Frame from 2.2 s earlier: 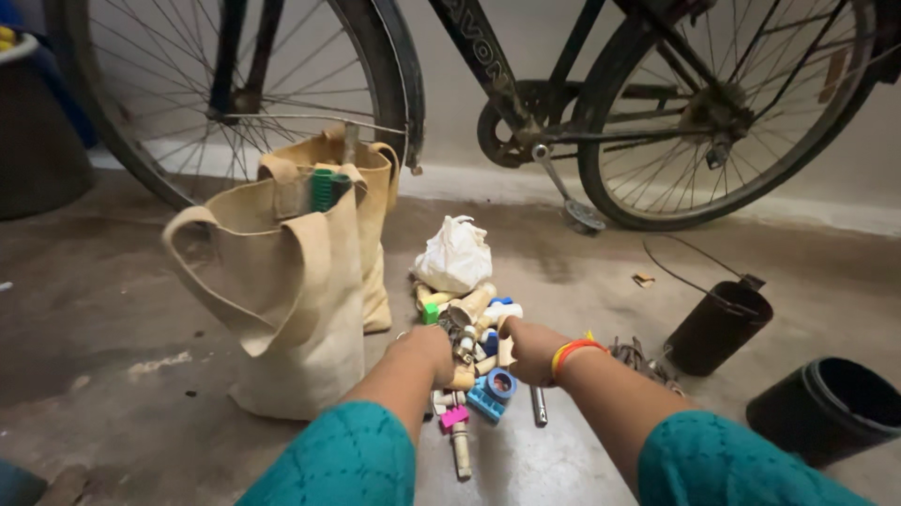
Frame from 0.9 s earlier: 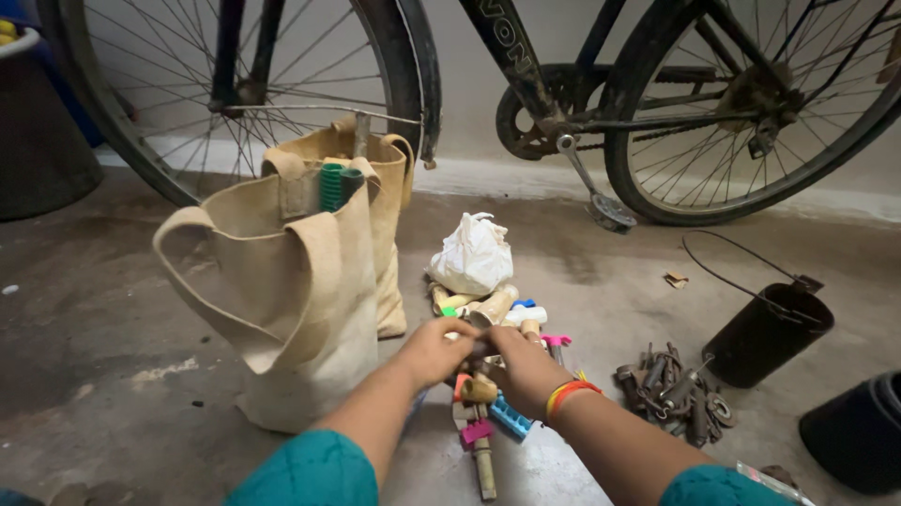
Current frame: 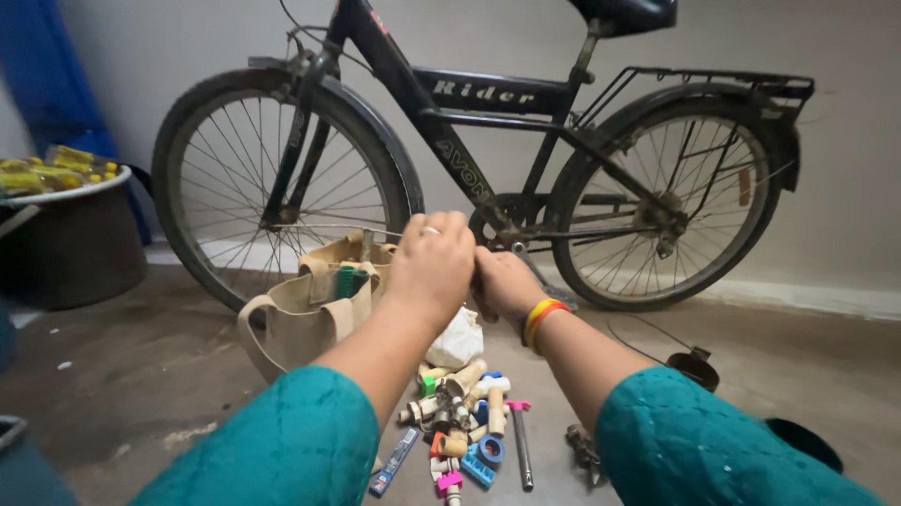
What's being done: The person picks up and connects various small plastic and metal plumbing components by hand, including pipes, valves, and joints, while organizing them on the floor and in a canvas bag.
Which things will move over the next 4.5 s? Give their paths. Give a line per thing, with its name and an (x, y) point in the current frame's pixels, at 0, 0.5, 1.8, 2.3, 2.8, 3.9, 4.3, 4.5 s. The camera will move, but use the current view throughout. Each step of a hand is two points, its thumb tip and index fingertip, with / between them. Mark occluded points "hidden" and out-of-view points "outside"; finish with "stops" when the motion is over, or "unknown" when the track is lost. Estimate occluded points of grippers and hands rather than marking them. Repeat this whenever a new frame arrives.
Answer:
dark metal pipe: hidden hidden (390, 277) (333, 288) hidden hidden hidden hidden
cream pipe with coupling: (496, 410) (496, 410) (496, 410) (496, 410) (496, 410) (496, 410) (503, 375) (510, 341)
left hand: (458, 260)/(462, 245) (445, 326)/(421, 323) (317, 303)/(312, 286) (315, 314)/(329, 308) (389, 313)/(397, 308) (427, 422)/(423, 409) (423, 393)/(423, 385) (429, 370)/(433, 354)
right hand: (471, 247)/(466, 281) (419, 276)/(441, 284) (412, 276)/(416, 259) (345, 278)/(356, 260) (436, 336)/(443, 324) (494, 427)/(487, 411) (493, 389)/(498, 381) (499, 345)/(505, 342)

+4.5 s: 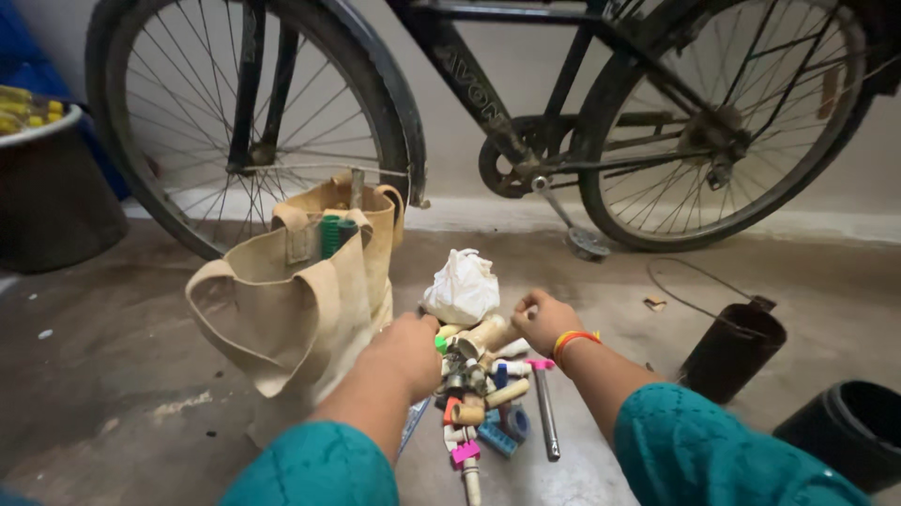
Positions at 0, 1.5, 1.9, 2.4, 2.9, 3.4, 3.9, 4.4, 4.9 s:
cream pipe with coupling: (527, 315) hidden (430, 280) (434, 269) (348, 168) (249, 260) hidden hidden hidden
left hand: (424, 367)/(430, 343) (420, 295)/(419, 280) (416, 321)/(407, 308) (421, 284)/(421, 250) (360, 193)/(335, 183) (271, 267)/(240, 260) (332, 275)/(324, 267) (473, 369)/(456, 354) (443, 374)/(437, 370)
right hand: (514, 321)/(521, 316) (447, 285)/(444, 274) (451, 295)/(450, 283) (461, 281)/(460, 273) (530, 282)/(508, 199) (592, 318)/(584, 266) (571, 347)/(563, 311) (531, 398)/(522, 381) (492, 412)/(495, 387)

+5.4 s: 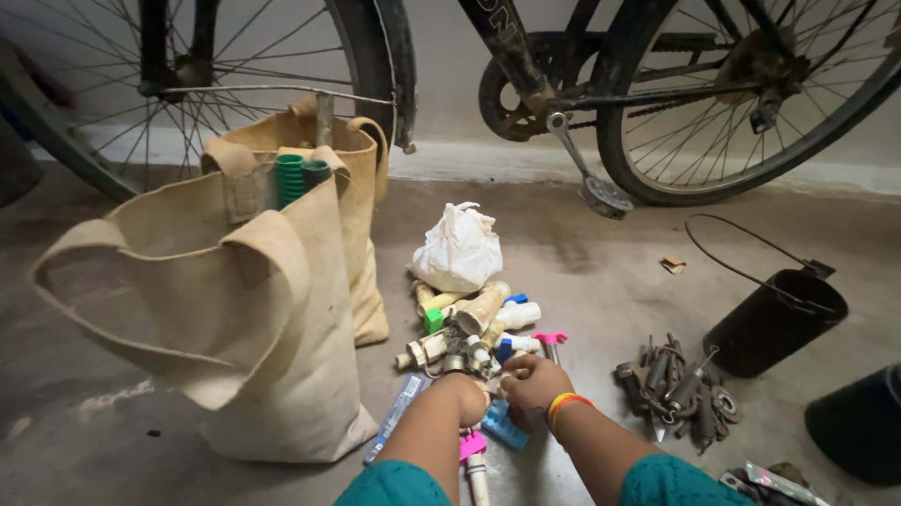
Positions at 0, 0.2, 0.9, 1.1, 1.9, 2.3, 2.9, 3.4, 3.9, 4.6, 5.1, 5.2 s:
tan plastic elbow fitting: (481, 398) hidden hidden hidden (448, 347) (455, 345) (461, 342) (467, 271) (431, 307) (441, 312) (470, 193) (473, 94)
short cream pipe piece: hidden hidden hidden hidden hidden hidden (512, 331) (533, 271) (484, 417) (502, 394) (526, 201) (592, 97)
blue tape roll: (545, 459) (545, 459) (545, 459) (553, 460) (557, 471) (559, 474) (559, 474) (559, 474) (559, 474) hidden hidden hidden
left hand: (480, 413)/(476, 397) (481, 419)/(483, 403) (493, 397)/(470, 392) (478, 394)/(458, 387) (437, 339)/(429, 333) (443, 336)/(433, 330) (443, 324)/(442, 325) (432, 254)/(461, 260) (445, 300)/(429, 321) (438, 297)/(427, 298) (470, 173)/(466, 201) (508, 88)/(492, 141)
right hand: (505, 383)/(508, 367) (504, 390)/(503, 373) (485, 429)/(490, 406) (489, 422)/(486, 409) (477, 439)/(468, 432) (513, 348)/(517, 316) (524, 316)/(537, 310) (486, 282)/(509, 243) (459, 442)/(468, 434) (494, 411)/(502, 387) (480, 171)/(470, 200) (524, 54)/(507, 135)

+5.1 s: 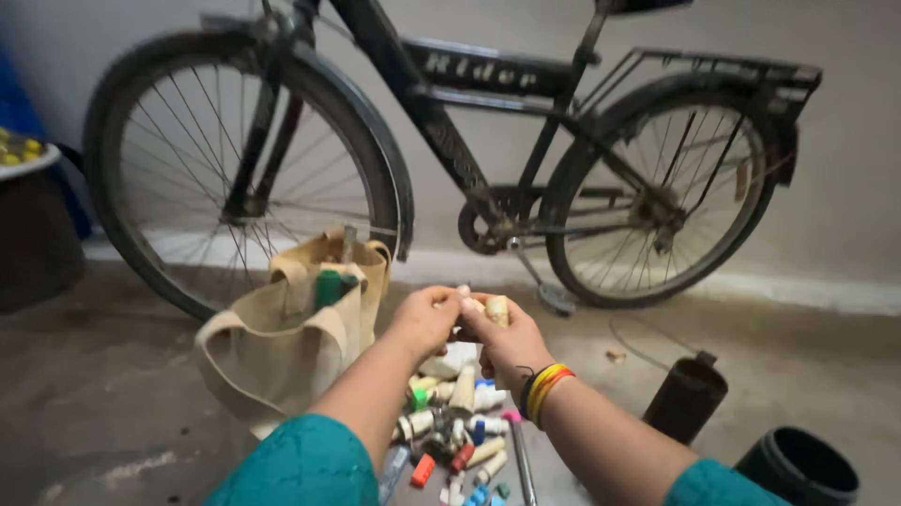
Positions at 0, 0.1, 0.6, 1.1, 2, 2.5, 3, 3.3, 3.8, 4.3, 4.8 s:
tan plastic elbow fitting: (466, 302) (470, 263) (471, 218) (474, 235) (508, 244) (506, 241) (487, 248) (459, 219) (268, 258) hidden hidden
short cream pipe piece: (497, 311) (526, 266) (547, 219) (542, 244) (568, 243) (581, 232) (535, 250) (550, 239) (581, 324) (548, 330) (498, 263)
left hand: (466, 291)/(462, 303) (487, 259)/(478, 277) (451, 207)/(455, 236) (495, 230)/(483, 235) (504, 222)/(494, 265) (494, 190)/(497, 223) (465, 227)/(490, 253) (453, 204)/(466, 230) (284, 270)/(263, 241) (291, 306)/(284, 309) (474, 268)/(460, 281)
right hand: (473, 296)/(467, 308) (494, 248)/(487, 279) (506, 205)/(488, 235) (499, 231)/(500, 257) (528, 223)/(523, 256) (543, 206)/(529, 238) (484, 260)/(489, 261) (491, 258)/(525, 261) (561, 336)/(576, 340) (543, 336)/(540, 321) (488, 263)/(499, 265)

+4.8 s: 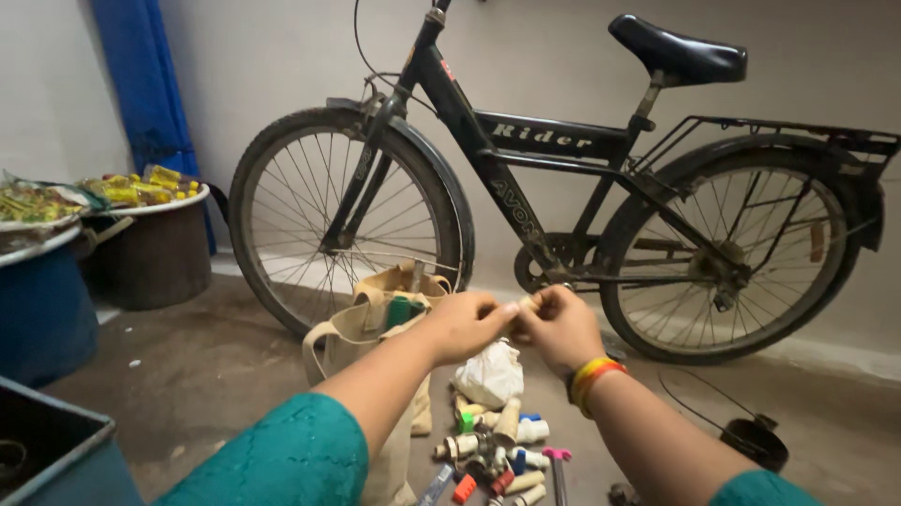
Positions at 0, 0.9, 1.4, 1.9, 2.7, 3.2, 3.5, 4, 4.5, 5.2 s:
short cream pipe piece: (525, 306) (527, 303) (516, 311) (424, 273) hidden hidden hidden hidden hidden hidden
large beige pipe reducer: (507, 422) (507, 422) (507, 422) (507, 422) (507, 422) (507, 422) (507, 422) (521, 409) (525, 358) (500, 292)
left hand: (504, 308)/(495, 318) (510, 323)/(519, 297) (519, 305)/(511, 339) (437, 290)/(436, 274) (408, 317)/(401, 300) (478, 398)/(478, 384) (470, 426)/(468, 410) (454, 427)/(457, 413) (518, 381)/(519, 354) (477, 244)/(486, 263)
right hand: (517, 306)/(527, 308) (533, 285)/(526, 308) (530, 305)/(520, 314) (551, 305)/(551, 301) (552, 374)/(553, 370) (541, 429)/(537, 421) (530, 460)/(512, 433) (532, 442)/(525, 411) (517, 380)/(524, 370) (501, 363)/(506, 325)

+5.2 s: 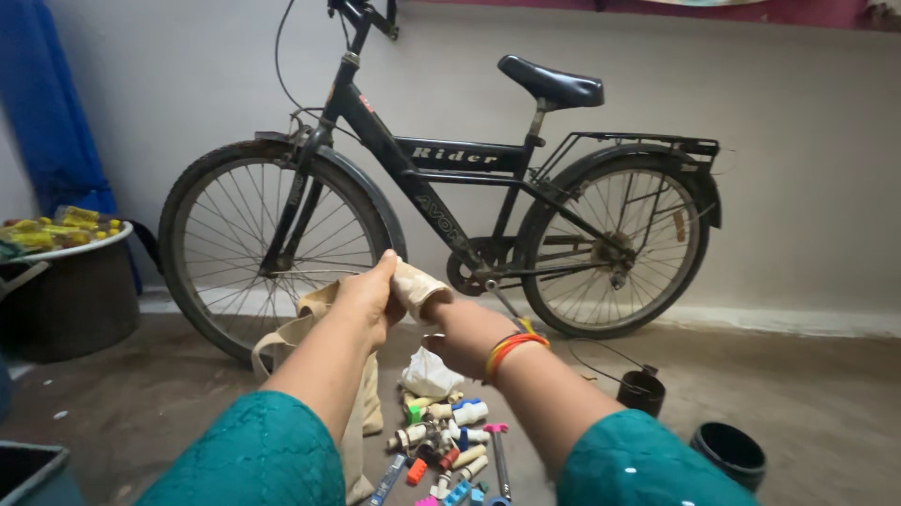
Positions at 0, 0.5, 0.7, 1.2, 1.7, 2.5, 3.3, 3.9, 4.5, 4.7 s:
large beige pipe reducer: (417, 288) (439, 269) (439, 279) (424, 293) (399, 297) (445, 306) (447, 286) (431, 320) (390, 320) (326, 280)
left hand: (392, 251)/(401, 265) (407, 269)/(413, 279) (403, 273)/(412, 282) (427, 274)/(435, 284) (397, 279)/(417, 291) (432, 250)/(436, 241) (444, 258)/(433, 247) (418, 318)/(424, 303) (402, 327)/(390, 342) (338, 291)/(324, 293)
right hand: (416, 336)/(420, 310) (443, 284)/(439, 285) (440, 286)/(451, 283) (445, 279)/(446, 317) (423, 316)/(424, 303) (424, 305)/(428, 318) (432, 314)/(448, 307) (430, 349)/(434, 341) (427, 337)/(414, 298) (463, 334)/(472, 282)

